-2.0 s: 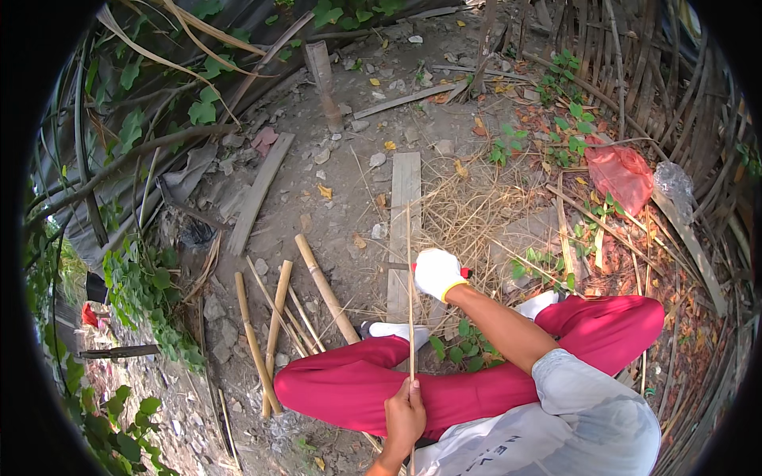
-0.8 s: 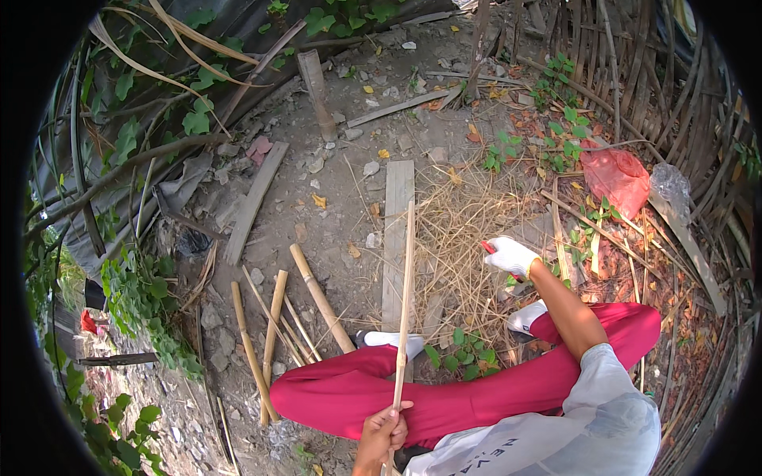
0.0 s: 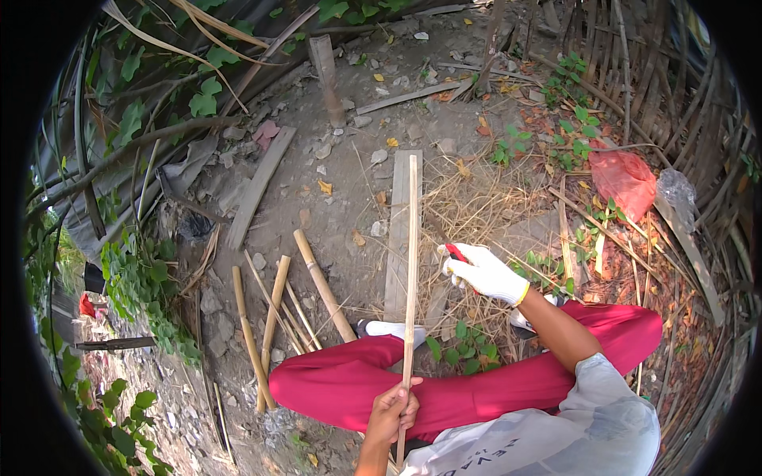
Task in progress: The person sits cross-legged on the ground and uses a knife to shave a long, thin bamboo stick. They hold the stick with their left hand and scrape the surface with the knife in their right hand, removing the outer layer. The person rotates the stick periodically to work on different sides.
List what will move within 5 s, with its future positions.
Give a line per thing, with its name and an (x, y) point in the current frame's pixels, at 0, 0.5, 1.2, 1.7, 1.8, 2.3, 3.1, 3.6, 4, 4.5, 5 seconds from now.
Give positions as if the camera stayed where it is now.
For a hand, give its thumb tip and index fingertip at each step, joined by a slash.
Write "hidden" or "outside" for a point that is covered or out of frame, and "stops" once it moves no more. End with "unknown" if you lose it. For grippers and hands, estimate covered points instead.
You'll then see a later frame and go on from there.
red-handled knife: (452, 249) (441, 278) (448, 267) (458, 257) (459, 257) (459, 258) (423, 273) (431, 240) (466, 209) (437, 270) (422, 276)
thin bamboo strip: (411, 303) (401, 295) (405, 277) (414, 271) (415, 271) (415, 273) (406, 295) (415, 316) (434, 335) (407, 310) (411, 315)
left hand: (403, 387)/(419, 380) (411, 378)/(414, 365) (412, 375)/(403, 363) (412, 376)/(402, 365) (412, 375)/(403, 365) (413, 379)/(410, 366) (411, 385)/(411, 380) (410, 411)/(412, 407) (401, 444)/(401, 436) (401, 401)/(412, 401) (409, 409)/(414, 406)
right hand: (449, 264)/(441, 252) (436, 290)/(439, 284) (439, 281)/(440, 270) (447, 265)/(446, 263) (449, 264)/(447, 262) (448, 264)/(451, 265) (430, 274)/(438, 273) (442, 237)/(448, 238) (469, 212)/(472, 214) (440, 277)/(447, 278) (431, 272)/(437, 272)

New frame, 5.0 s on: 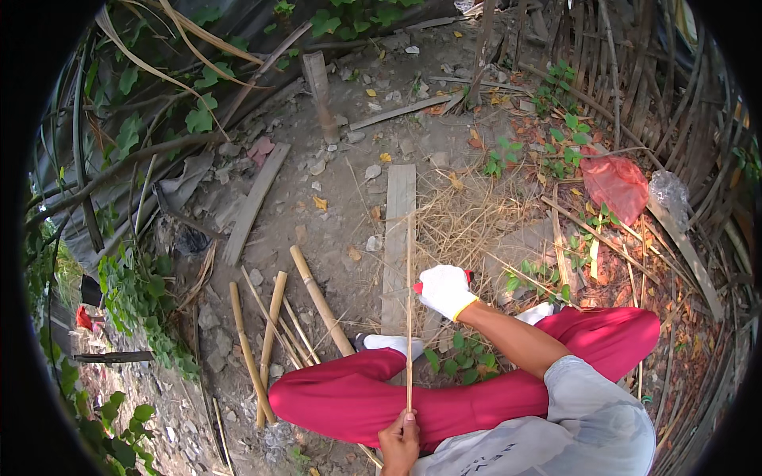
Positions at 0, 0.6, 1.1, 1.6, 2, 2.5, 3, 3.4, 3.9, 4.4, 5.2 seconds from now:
red-handled knife: (419, 288) (473, 241) (429, 287) (421, 310) (427, 304) (434, 271) (487, 218) (460, 257) (418, 310) (456, 249) (424, 311)
thin bamboo strip: (410, 327) (401, 334) (387, 332) (402, 321) (420, 314) (426, 335) (424, 356) (408, 335) (405, 326) (430, 350) (413, 312)
left hand: (410, 420)/(415, 417) (393, 422)/(403, 416) (390, 416)/(401, 412) (404, 380)/(420, 383) (419, 360)/(434, 379) (429, 384)/(428, 395) (401, 440)/(392, 437) (396, 406)/(411, 416) (409, 389)/(409, 394) (419, 426)/(413, 428) (407, 380)/(416, 386)
right hand: (428, 284)/(434, 284) (470, 250)/(479, 251) (424, 294)/(436, 295) (425, 314)/(433, 312) (435, 306)/(441, 306) (446, 273)/(452, 273) (492, 221)/(496, 222) (461, 266)/(468, 266) (428, 315)/(435, 313) (466, 252)/(470, 252) (432, 316)/(439, 315)

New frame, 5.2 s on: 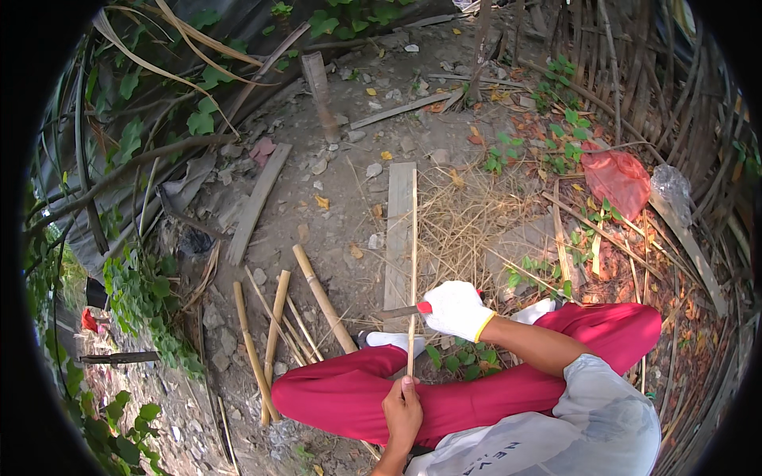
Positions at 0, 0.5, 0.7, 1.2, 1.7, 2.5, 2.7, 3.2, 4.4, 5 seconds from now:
red-handled knife: (423, 308) (429, 279) (460, 242) (448, 270) (424, 309) (480, 232) (454, 259) (420, 311) (424, 308) (434, 263)
thin bamboo strip: (412, 309) (421, 325) (437, 350) (414, 326) (415, 322) (404, 345) (400, 345) (406, 310) (414, 326) (422, 340)
left hand: (407, 377)/(417, 383) (422, 389)/(425, 394) (419, 416)/(420, 417) (406, 398)/(411, 402) (414, 375)/(420, 380) (399, 424)/(397, 419) (409, 413)/(409, 411) (411, 374)/(419, 371) (410, 381)/(421, 378) (416, 397)/(426, 398)
right hand: (431, 313)/(438, 312) (440, 280)/(446, 279) (469, 243)/(473, 243) (449, 280)/(456, 281) (433, 310)/(441, 310) (483, 241)/(488, 240) (456, 269)/(463, 268) (429, 316)/(436, 314) (432, 315)/(441, 313) (442, 265)/(446, 264)

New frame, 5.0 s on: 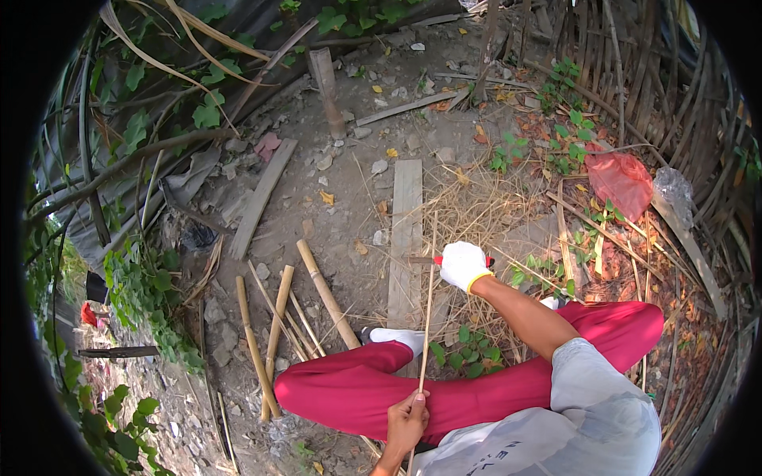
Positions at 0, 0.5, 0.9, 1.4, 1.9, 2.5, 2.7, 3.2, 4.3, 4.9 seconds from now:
red-handled knife: (438, 259) (492, 224) (476, 257) (480, 235) (529, 214) (534, 228) (534, 230) (533, 226) (704, 244) (627, 373)
thin bamboo strip: (426, 336) (400, 346) (380, 320) (383, 306) (419, 275) (433, 274) (434, 273) (435, 268) (206, 384) hidden
left hand: (420, 393)/(430, 394) (385, 437)/(393, 433) (379, 412)/(380, 409) (366, 402)/(368, 395) (358, 306)/(351, 319) (381, 310)/(374, 300) (382, 309)/(375, 302) (377, 310)/(373, 304) (175, 379)/(161, 387) (196, 380)/(183, 390)
right hand: (446, 262)/(450, 261) (495, 230)/(498, 229) (476, 267)/(486, 267) (464, 236)/(470, 253) (525, 193)/(511, 202) (529, 206)/(521, 214) (529, 209)/(521, 216) (529, 202)/(519, 211) (690, 228)/(688, 228) (628, 365)/(625, 372)

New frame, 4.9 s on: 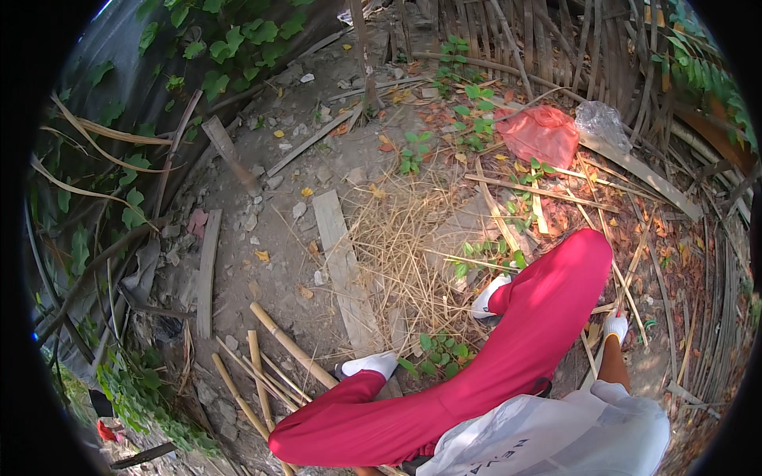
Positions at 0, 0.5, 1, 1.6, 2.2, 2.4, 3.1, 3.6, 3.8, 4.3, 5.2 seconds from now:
red-handled knife: (617, 313) (594, 329) (592, 344) (691, 247) (434, 251) (422, 267) (448, 219) (400, 278) (387, 278) (386, 318) (416, 239)
thin bamboo strip: (588, 353) (588, 353) (594, 344) (688, 235) (367, 294) (358, 309) (364, 272) (359, 329) (353, 338) (347, 348) (375, 364)
left hand: (210, 457)/(204, 470) (214, 455)/(210, 465) (223, 459)/(221, 466) (224, 444)/(224, 446) (281, 366)/(255, 357) (309, 344)/(285, 325) (328, 385)/(336, 390) (386, 390)/(367, 377) (386, 361)/(376, 349) (386, 347)/(392, 344) (420, 359)/(420, 370)
right hand: (615, 305)/(615, 312) (587, 334)/(590, 332) (589, 347)/(593, 346) (687, 247)/(691, 241) (435, 269)/(445, 255) (422, 286)/(432, 271) (425, 218)/(420, 221) (373, 287)/(376, 294) (369, 295)/(376, 296) (388, 324)/(401, 318) (422, 235)/(428, 235)

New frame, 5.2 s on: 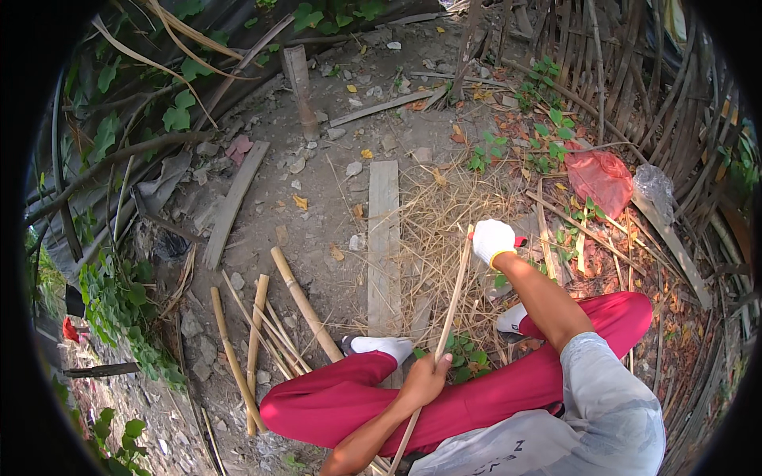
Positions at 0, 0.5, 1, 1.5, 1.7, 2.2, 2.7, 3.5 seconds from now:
red-handled knife: (473, 236) (476, 255) (428, 309) (424, 316) (426, 295) (451, 225) (502, 225) (417, 306)
thin bamboo strip: (442, 351) (419, 329) (411, 334) (413, 332) (413, 341) (417, 352) (406, 336) (401, 328)
left hand: (449, 355)/(442, 366) (420, 340)/(424, 333) (432, 342)/(421, 355) (429, 349)/(416, 356) (427, 356)/(419, 357) (426, 362)/(419, 366) (422, 344)/(411, 342) (419, 341)/(412, 345)
right hand: (480, 234)/(484, 235) (463, 268)/(482, 265) (425, 318)/(440, 314) (430, 318)/(440, 316) (434, 299)/(442, 297) (460, 223)/(463, 224) (498, 235)/(508, 233) (421, 312)/(431, 311)

